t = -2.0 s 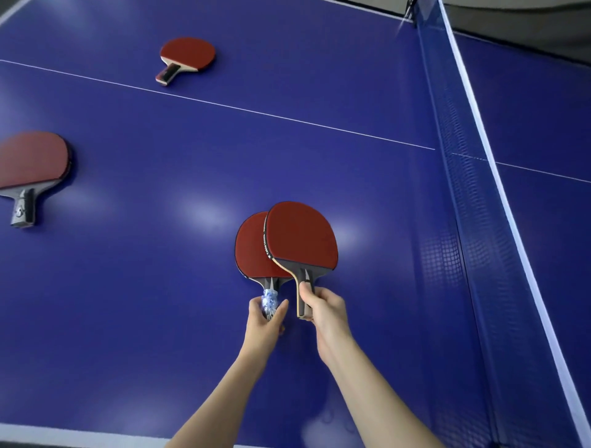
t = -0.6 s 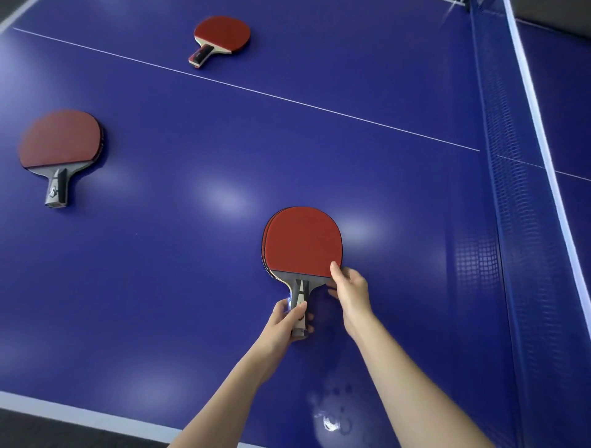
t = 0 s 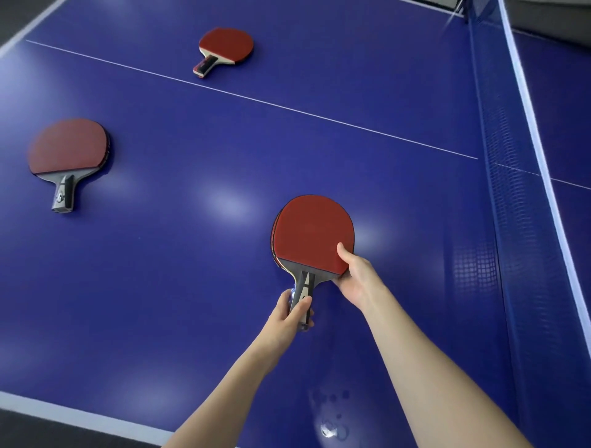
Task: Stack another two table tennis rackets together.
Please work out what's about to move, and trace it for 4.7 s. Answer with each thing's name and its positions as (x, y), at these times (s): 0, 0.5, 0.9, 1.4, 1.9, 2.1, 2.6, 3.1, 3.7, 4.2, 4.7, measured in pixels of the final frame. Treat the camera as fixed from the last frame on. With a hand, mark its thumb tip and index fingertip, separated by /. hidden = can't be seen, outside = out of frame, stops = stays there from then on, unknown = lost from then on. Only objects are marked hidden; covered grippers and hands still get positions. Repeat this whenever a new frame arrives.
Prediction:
pair of red table tennis rackets: (312, 244) (349, 230) (439, 234) outside outside outside outside outside outside outside outside
left hand: (308, 297)/(310, 298) (343, 298)/(343, 294) (427, 312)/(421, 314) outside outside unknown
right hand: (337, 244)/(331, 249) (382, 237)/(370, 239) (492, 252)/(473, 252) outside unknown

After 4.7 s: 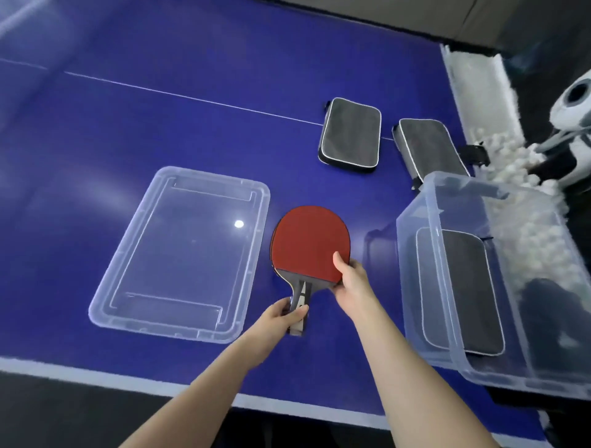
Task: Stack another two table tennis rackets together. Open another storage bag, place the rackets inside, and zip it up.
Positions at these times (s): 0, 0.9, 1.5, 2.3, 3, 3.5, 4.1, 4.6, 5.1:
pair of red table tennis rackets: (309, 255) (314, 268) stops
gray zippered racket bag with white piping: (351, 134) (351, 134) (351, 134) (351, 134) (345, 122) (307, 143) (284, 165) (273, 194) (284, 188)
left hand: (307, 308)/(310, 311) (313, 309)/(301, 303) (294, 272)/(275, 260) (306, 165)/(288, 155) (310, 148)/(292, 144) (290, 116)/(284, 123) (284, 163)/(259, 175) (270, 200)/(266, 198) (275, 188)/(258, 201)
right hand: (331, 253)/(331, 255) (337, 264)/(340, 273) (353, 217)/(361, 220) (368, 160)/(372, 169) (368, 158)/(379, 154) (352, 188)/(365, 180) (332, 103)/(328, 94) (331, 164)/(329, 163) (381, 137)/(382, 140)

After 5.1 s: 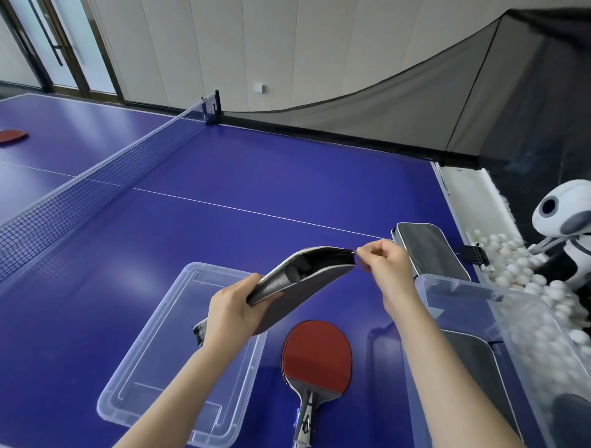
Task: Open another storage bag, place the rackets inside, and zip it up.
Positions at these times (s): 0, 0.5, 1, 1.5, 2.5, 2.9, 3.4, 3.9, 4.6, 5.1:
pair of red table tennis rackets: (316, 368) (316, 368) (316, 368) (316, 368) (316, 368) (316, 368) (316, 368) (316, 368) (322, 363) (247, 324)
gray zippered racket bag with white piping: (284, 288) (279, 248) (269, 237) (282, 275) (183, 292) (151, 313) (164, 332) (172, 335) (149, 325) (149, 325)
left hand: (274, 290)/(258, 302) (258, 241)/(251, 240) (237, 233)/(236, 232) (247, 265)/(256, 269) (186, 290)/(198, 292) (110, 310)/(114, 310) (115, 327)/(119, 327) (124, 323)/(113, 313) (168, 345)/(162, 326) (210, 316)/(215, 322)
right hand: (360, 251)/(360, 254) (342, 300)/(340, 297) (279, 345)/(275, 343) (347, 258)/(319, 270) (224, 300)/(214, 296) (248, 335)/(240, 333) (262, 373)/(255, 387) (282, 380)/(297, 381) (298, 411)/(314, 424) (221, 374)/(234, 378)

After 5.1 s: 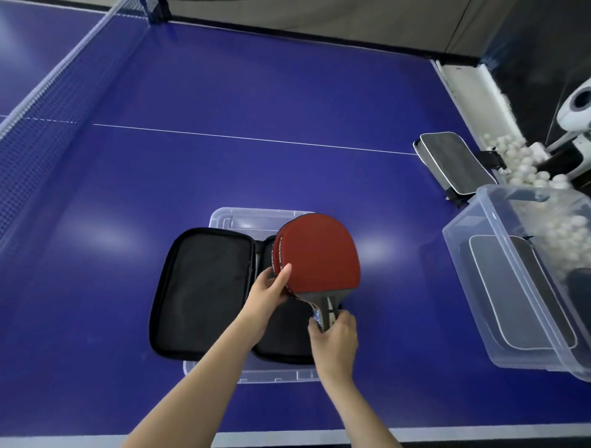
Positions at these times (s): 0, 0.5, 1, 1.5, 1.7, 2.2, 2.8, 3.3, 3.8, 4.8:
pair of red table tennis rackets: (318, 265) (300, 277) (298, 278) (299, 279) (298, 279) (297, 280) (299, 279) (299, 279) (299, 279) hidden
gray zippered racket bag with white piping: (235, 294) (235, 294) (235, 294) (235, 294) (235, 294) (235, 294) (235, 294) (249, 294) (273, 296) (309, 292)
left hand: (292, 266)/(285, 269) (280, 269)/(277, 273) (278, 268)/(273, 273) (278, 269)/(265, 273) (278, 269)/(264, 273) (274, 284)/(258, 267) (245, 280)/(234, 266) (174, 309)/(161, 300) (257, 294)/(258, 267) (319, 326)/(304, 284)
right hand: (313, 318)/(328, 319) (287, 322)/(304, 325) (282, 323)/(300, 328) (286, 321)/(303, 315) (294, 318)/(301, 314) (319, 291)/(327, 288) (327, 287)/(334, 288) (334, 321)/(336, 314) (337, 319)/(336, 312) (340, 291)/(341, 287)

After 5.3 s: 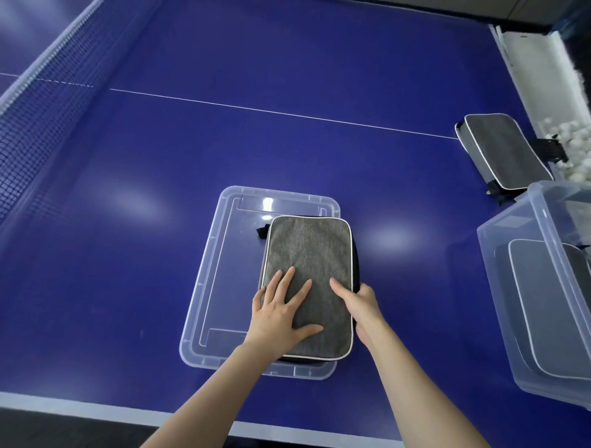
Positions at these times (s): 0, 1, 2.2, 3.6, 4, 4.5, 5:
gray zippered racket bag with white piping: (307, 287) (301, 202) hidden hidden hidden hidden hidden
left hand: (321, 323)/(310, 276) (286, 197)/(287, 195) (237, 134)/(253, 136) (249, 181)/(252, 164) (276, 229)/(268, 195) (286, 224)/(272, 192) (298, 222)/(283, 193)
right hand: (329, 279)/(333, 281) (345, 173)/(348, 174) (320, 245)/(315, 262) (400, 196)/(393, 222) (427, 148)/(414, 176) (443, 143)/(433, 179) (403, 138)/(402, 182)

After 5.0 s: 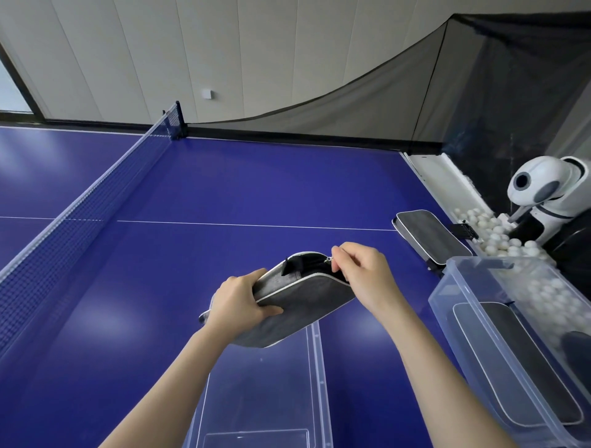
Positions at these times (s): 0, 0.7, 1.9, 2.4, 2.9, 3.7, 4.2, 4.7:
gray zippered racket bag with white piping: (286, 299) (290, 305) (297, 310) (419, 330) outside (572, 330) (530, 356) (522, 354)
left hand: (281, 309)/(268, 289) (291, 310)/(274, 297) (277, 287)/(276, 286) (401, 298)/(379, 286) outside (564, 323)/(519, 293) (519, 349)/(479, 323) (509, 348)/(466, 326)
right hand: (336, 248)/(340, 273) (328, 253)/(334, 275) (325, 288)/(323, 295) (462, 313)/(446, 316) outside (588, 315)/(586, 299) (542, 347)/(544, 333) (535, 343)/(532, 328)

